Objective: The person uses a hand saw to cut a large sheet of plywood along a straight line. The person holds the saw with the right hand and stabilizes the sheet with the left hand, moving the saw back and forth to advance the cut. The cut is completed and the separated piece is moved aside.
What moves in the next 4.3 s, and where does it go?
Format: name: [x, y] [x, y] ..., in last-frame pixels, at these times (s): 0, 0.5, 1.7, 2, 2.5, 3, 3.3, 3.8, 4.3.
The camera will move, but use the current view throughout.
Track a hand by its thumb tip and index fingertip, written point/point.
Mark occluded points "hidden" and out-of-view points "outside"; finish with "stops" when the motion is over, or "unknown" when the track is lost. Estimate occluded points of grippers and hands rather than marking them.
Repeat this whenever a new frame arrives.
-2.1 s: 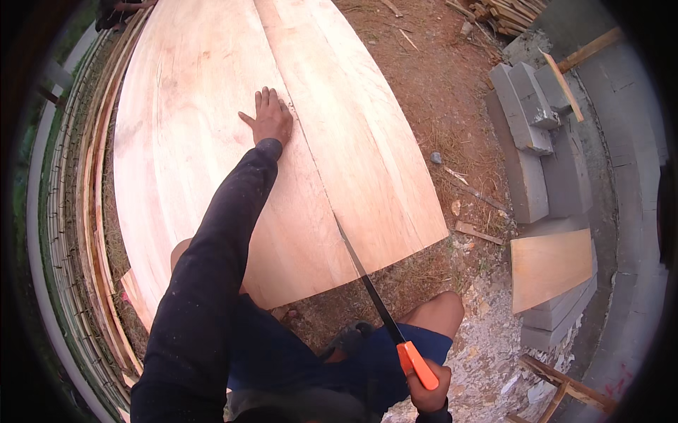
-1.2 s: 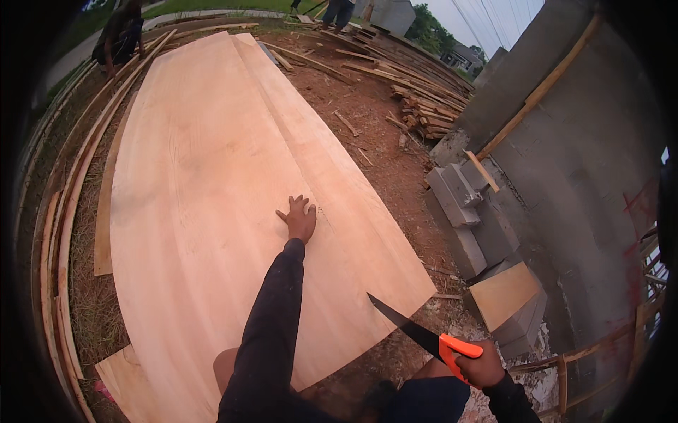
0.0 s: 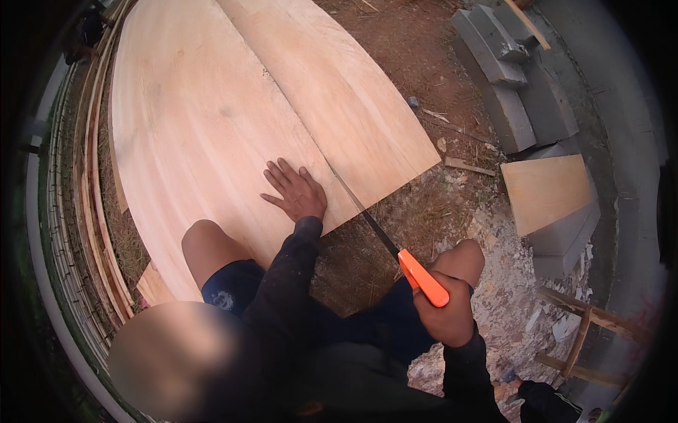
hand saw with orange handle: [396, 254] [425, 290] [422, 295] [418, 290] [411, 284] [407, 280] [349, 182] stops
right hand: [417, 290]/[418, 286] [436, 317]/[435, 303] [432, 322]/[433, 296] [428, 322]/[429, 294] [417, 306]/[418, 281] [413, 298]/[414, 275] [359, 211]/[362, 202] [364, 220]/[365, 209] [364, 218]/[366, 204]

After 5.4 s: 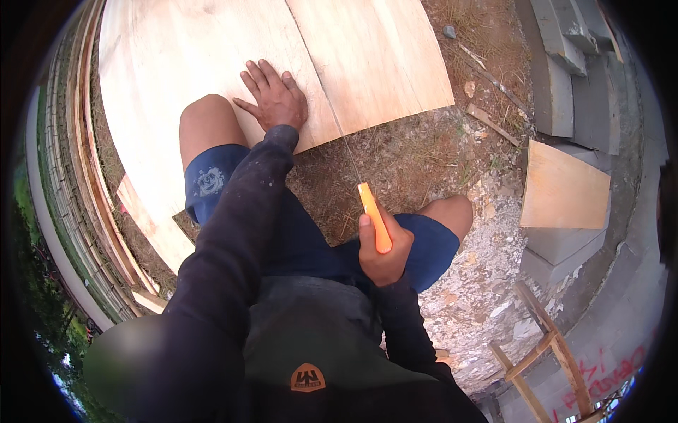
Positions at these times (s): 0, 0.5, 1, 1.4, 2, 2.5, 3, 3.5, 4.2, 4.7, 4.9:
hand saw with orange handle: [361, 184] [365, 184] [361, 184] [343, 113] [366, 201] [368, 208] [371, 218] [374, 220] [363, 171] [366, 183] [348, 118]
right hand: [361, 211]/[369, 189] [364, 215]/[372, 195] [360, 207]/[368, 187] [347, 155]/[352, 144] [364, 227]/[373, 206] [366, 234]/[375, 212] [368, 241]/[377, 219] [372, 243]/[379, 223] [364, 205]/[371, 191] [368, 213]/[371, 204] [351, 160]/[357, 155]

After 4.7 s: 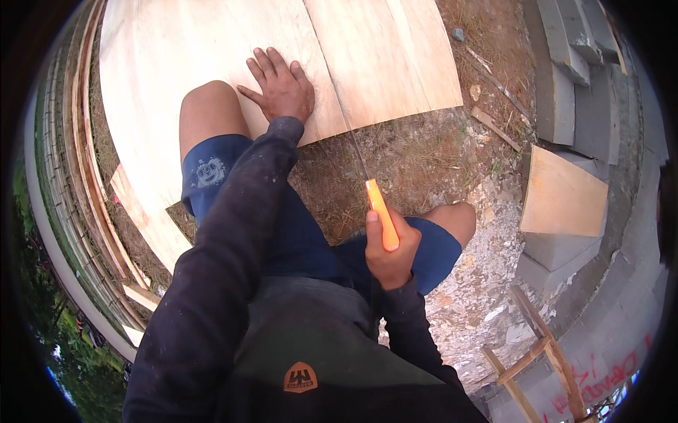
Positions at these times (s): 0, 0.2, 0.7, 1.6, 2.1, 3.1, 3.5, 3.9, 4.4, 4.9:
hand saw with orange handle: [370, 180] [352, 113] [353, 120] [355, 103] [351, 229] [362, 131] [382, 217] [388, 249] [386, 244] [385, 238]
right hand: [371, 211]/[373, 201] [354, 156]/[360, 151] [356, 154]/[359, 149] [358, 145]/[361, 151] [360, 266]/[370, 242] [368, 173]/[369, 173] [382, 245]/[386, 231] [393, 280]/[394, 265] [388, 275]/[395, 256] [388, 271]/[392, 252]

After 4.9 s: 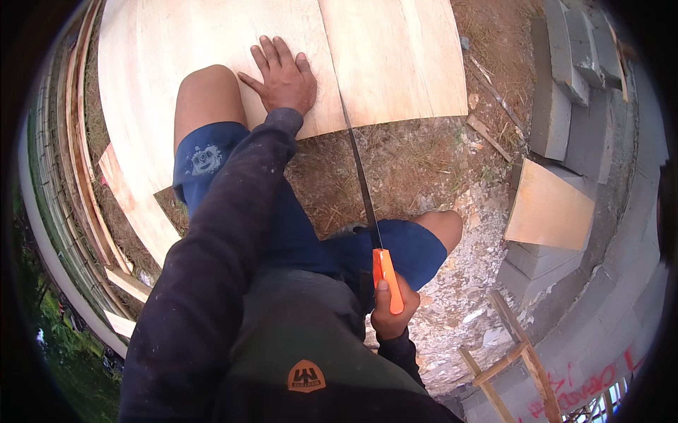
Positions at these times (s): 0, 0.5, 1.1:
hand saw with orange handle: [376, 237] [373, 230] [369, 199]
right hand: [377, 270]/[382, 252] [378, 259]/[379, 247] [372, 230]/[376, 221]

